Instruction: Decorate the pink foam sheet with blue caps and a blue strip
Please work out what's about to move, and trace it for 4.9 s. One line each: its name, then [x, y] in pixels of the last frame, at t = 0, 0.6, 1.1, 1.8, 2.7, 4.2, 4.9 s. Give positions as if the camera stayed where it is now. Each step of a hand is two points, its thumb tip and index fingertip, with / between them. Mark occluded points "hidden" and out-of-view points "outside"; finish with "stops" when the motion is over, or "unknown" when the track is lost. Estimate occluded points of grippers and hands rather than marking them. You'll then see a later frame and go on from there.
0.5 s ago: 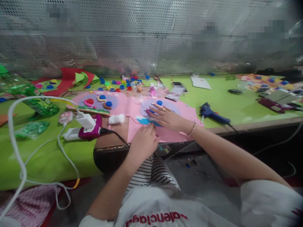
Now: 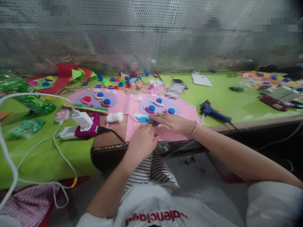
right hand: [157, 127]/[148, 118] [151, 123]/[142, 116] [159, 125]/[149, 117] [151, 122]/[142, 113] [149, 124]/[141, 116] [145, 123]/[139, 117] [151, 121]/[145, 118]

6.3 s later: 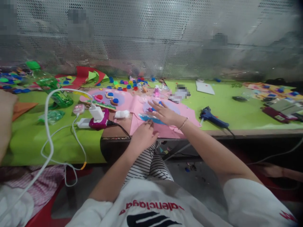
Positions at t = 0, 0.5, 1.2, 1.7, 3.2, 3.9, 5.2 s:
right hand: [151, 116]/[146, 115] [157, 121]/[150, 116] [149, 118]/[142, 116] [153, 118]/[147, 117] [164, 119]/[156, 117] [154, 119]/[148, 116] [148, 116]/[143, 115]

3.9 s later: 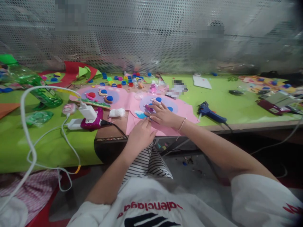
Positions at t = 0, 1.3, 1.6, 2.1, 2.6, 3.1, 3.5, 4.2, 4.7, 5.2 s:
left hand: [156, 130]/[152, 120] [156, 130]/[151, 120] [156, 130]/[151, 120] [156, 130]/[151, 121] [156, 131]/[151, 121] [155, 130]/[151, 121] [154, 130]/[151, 120] [164, 133]/[156, 120] stops
right hand: [150, 117]/[144, 114] [145, 113]/[139, 112] [146, 110]/[141, 112] [144, 114]/[141, 116] [144, 111]/[139, 112] [149, 114]/[149, 116] [164, 123]/[157, 116] [158, 123]/[154, 119] [160, 125]/[164, 125] [161, 124]/[157, 117]

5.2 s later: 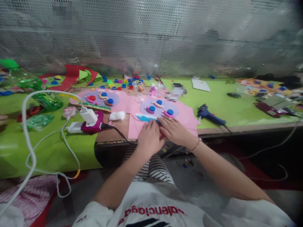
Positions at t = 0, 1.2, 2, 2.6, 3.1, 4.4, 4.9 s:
right hand: [162, 127]/[158, 120] [161, 124]/[160, 124] [161, 119]/[155, 117] [160, 126]/[159, 120] [164, 125]/[159, 120] stops

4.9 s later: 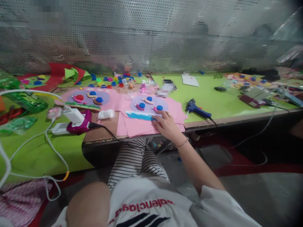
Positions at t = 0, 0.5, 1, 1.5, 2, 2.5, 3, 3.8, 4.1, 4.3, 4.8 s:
white clay lump in plastic wrap: [106, 114] [106, 114] [106, 114] [106, 114] [106, 114] [106, 114] [106, 114] [110, 113] [111, 114] [112, 114] [114, 115]
right hand: [155, 122]/[152, 118] [148, 122]/[144, 118] [150, 122]/[150, 117] [147, 123]/[145, 115] [150, 125]/[151, 115] [149, 123]/[148, 118] [151, 122]/[147, 116] [150, 123]/[147, 116] [152, 122]/[147, 113] [150, 123]/[146, 116] [152, 121]/[146, 114]

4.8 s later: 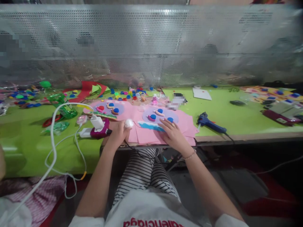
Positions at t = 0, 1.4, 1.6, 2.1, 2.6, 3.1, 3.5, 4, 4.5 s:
white clay lump in plastic wrap: [128, 124] [131, 128] [131, 127] [133, 131] [129, 122] stops
left hand: [130, 127]/[128, 121] [132, 131]/[131, 129] [132, 130]/[132, 127] [134, 133]/[133, 132] [128, 126]/[127, 122] [130, 127]/[128, 117] stops
right hand: [162, 132]/[157, 124] [136, 128]/[136, 131] [138, 125]/[137, 128] [133, 133]/[137, 137] [173, 134]/[173, 132] [167, 123]/[165, 125] [169, 123]/[164, 123] [169, 124]/[164, 125] [173, 127]/[166, 128]

